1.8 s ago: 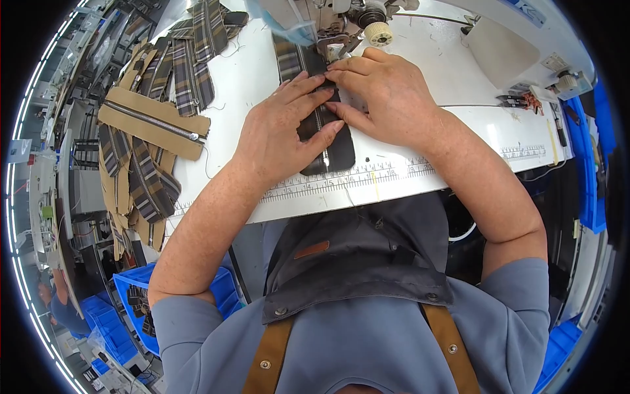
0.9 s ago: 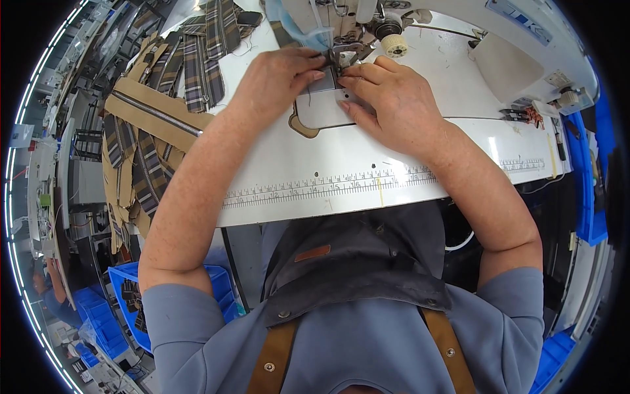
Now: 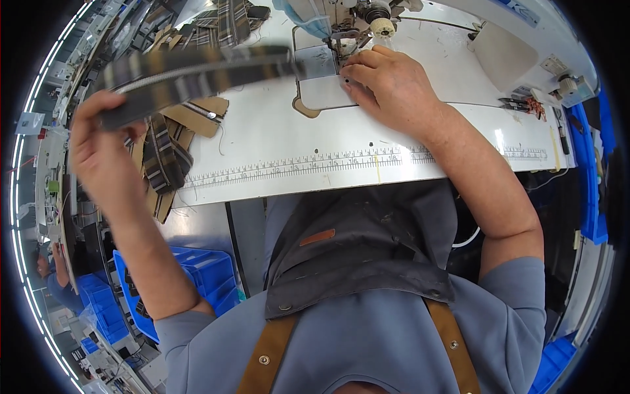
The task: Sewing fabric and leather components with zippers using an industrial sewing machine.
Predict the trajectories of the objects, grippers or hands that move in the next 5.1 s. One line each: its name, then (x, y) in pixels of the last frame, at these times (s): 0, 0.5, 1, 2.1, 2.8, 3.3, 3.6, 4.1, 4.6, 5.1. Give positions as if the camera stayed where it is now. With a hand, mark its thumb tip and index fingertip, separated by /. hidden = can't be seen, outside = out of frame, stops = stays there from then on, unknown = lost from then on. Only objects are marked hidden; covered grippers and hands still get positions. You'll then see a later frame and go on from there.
dark olive plaid zipper panel: (192, 75) (314, 141) (327, 147) (329, 118) (308, 53) (284, 27) (282, 16) outside (223, 25) (223, 25)
purple and brown plaid zipper panel: (205, 39) (205, 39) (205, 39) (205, 39) (205, 39) (205, 39) (205, 39) (205, 39) (200, 66) (285, 165)
left hand: (114, 116)/(117, 100) (297, 79)/(292, 54) (317, 85)/(327, 69) (332, 87)/(327, 66) (327, 81)/(328, 63) (324, 70)/(321, 50) (306, 57)/(317, 54) (232, 22)/(248, 18) (222, 65)/(191, 73) (287, 187)/(300, 176)
right hand: (350, 87)/(350, 75) (345, 85)/(333, 59) (352, 98)/(339, 87) (344, 96)/(344, 71) (342, 96)/(345, 73) (342, 94)/(343, 71) (348, 93)/(346, 71) (349, 92)/(343, 71) (347, 89)/(343, 69) (338, 103)/(320, 73)

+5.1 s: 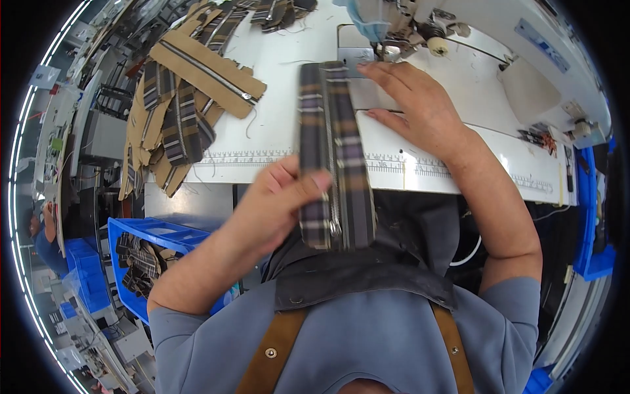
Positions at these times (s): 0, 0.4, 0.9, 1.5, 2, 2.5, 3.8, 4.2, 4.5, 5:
purple and brown plaid zipper panel: (333, 153) (367, 138) (374, 139) (375, 139) (371, 97) (365, 53) (317, 28) (297, 155) (370, 153) (367, 148)
left hand: (323, 176)/(334, 167) (340, 127)/(316, 124) (362, 87)/(369, 70) (362, 89)/(371, 68) (369, 95)/(371, 71) (371, 97)/(371, 71) (276, 60)/(291, 48) (167, 22)/(215, 36) (345, 62)/(356, 63) (361, 89)/(371, 69)
right hand: (376, 106)/(367, 75) (386, 106)/(375, 92) (388, 102)/(378, 86) (394, 99)/(387, 81) (382, 102)/(386, 76) (383, 102)/(387, 78) (382, 99)/(385, 80) (379, 98)/(374, 68) (388, 106)/(373, 90) (388, 103)/(377, 89)

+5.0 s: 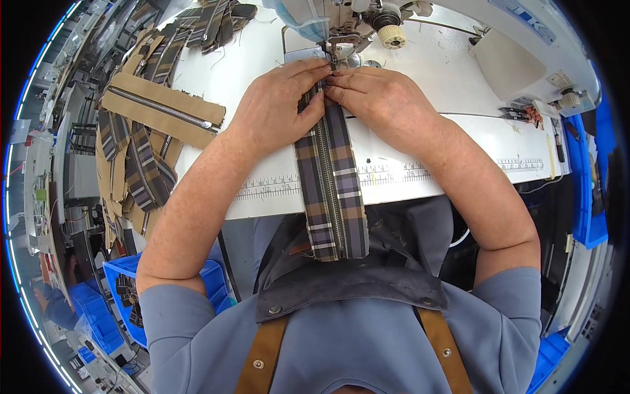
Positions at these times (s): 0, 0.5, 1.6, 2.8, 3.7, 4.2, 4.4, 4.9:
purple and brown plaid zipper panel: (329, 165) (329, 162) (307, 58) (214, 12) (207, 28) stops
plaid zipper panel with tan backing: (163, 109) (163, 109) (163, 109) (163, 109) (247, 181) (332, 176) (334, 168) (328, 163)
left hand: (316, 94)/(325, 68) (319, 90)/(324, 66) (325, 96)/(326, 71) (198, 32)/(213, 20) (306, 206)/(298, 210) (340, 144)/(351, 127) (324, 104)/(324, 75) (319, 94)/(325, 68)
right hand: (348, 104)/(334, 90) (352, 99)/(347, 84) (340, 107)/(343, 77) (348, 100)/(344, 75) (350, 98)/(338, 71) (352, 106)/(337, 92) (350, 99)/(335, 81) (346, 97)/(336, 77)

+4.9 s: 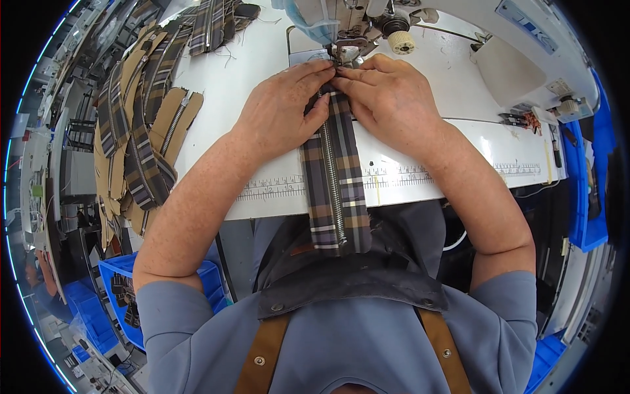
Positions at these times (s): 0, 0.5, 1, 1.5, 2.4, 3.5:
plaid zipper panel with tan backing: (333, 165) (328, 127) (321, 81) (310, 46) (267, 72) (332, 155)
left hand: (323, 97)/(330, 70) (338, 111)/(330, 74) (341, 111)/(329, 75) (333, 100)/(318, 66) (269, 125)/(263, 113) (311, 126)/(318, 102)

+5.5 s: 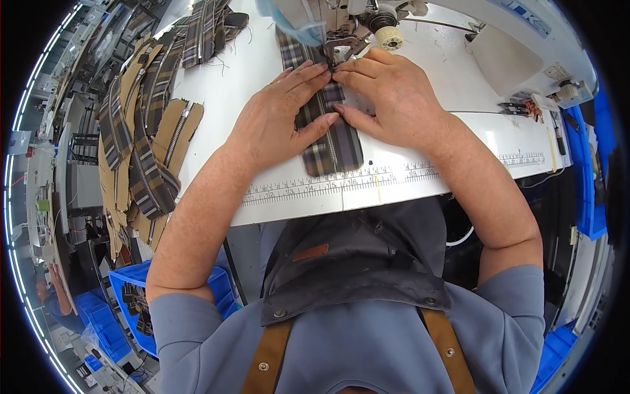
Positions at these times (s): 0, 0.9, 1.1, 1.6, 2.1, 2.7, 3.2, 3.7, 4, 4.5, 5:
plaid zipper panel with tan backing: (318, 100) (292, 32) (285, 27) (283, 0) (200, 38) stops
plaid zipper panel with tan backing: (174, 135) (174, 135) (174, 135) (174, 135) (173, 141) (76, 227) (333, 194) (345, 174) (332, 161) (346, 171) (342, 165)
left hand: (333, 119)/(324, 75) (316, 79)/(322, 60) (294, 38)/(270, 33) (282, 28)/(269, 29) (194, 99)/(174, 86) (244, 53)/(204, 26) (341, 122)/(343, 85) (329, 88)/(322, 86) (316, 75)/(314, 71) (322, 100)/(325, 84) (322, 84)/(325, 68)

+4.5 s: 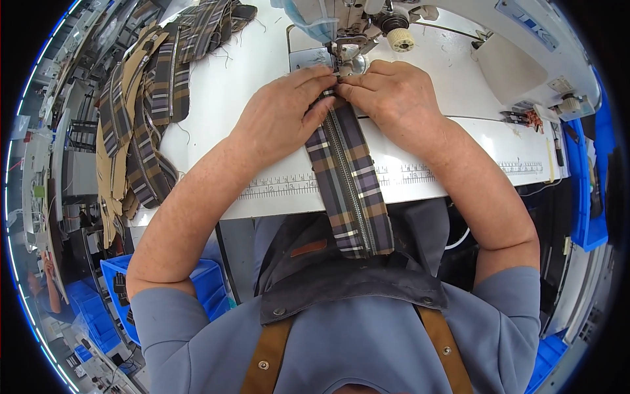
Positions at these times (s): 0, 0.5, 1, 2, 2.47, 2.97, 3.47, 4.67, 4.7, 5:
plaid zipper panel with tan backing: (346, 169) (342, 163) (341, 161) (314, 60) (290, 30) (278, 22) (96, 194) (325, 168) (324, 168) (330, 167)
left hand: (325, 98)/(328, 81) (325, 81)/(330, 65) (325, 94)/(329, 71) (326, 98)/(331, 72) (324, 81)/(325, 58) (276, 61)/(288, 53) unknown
right hand: (358, 99)/(346, 89) (358, 90)/(347, 79) (346, 103)/(349, 79) (346, 102)/(348, 76) (345, 101)/(348, 75) (347, 98)/(347, 75) (346, 97)/(343, 74) (349, 102)/(348, 82) stops

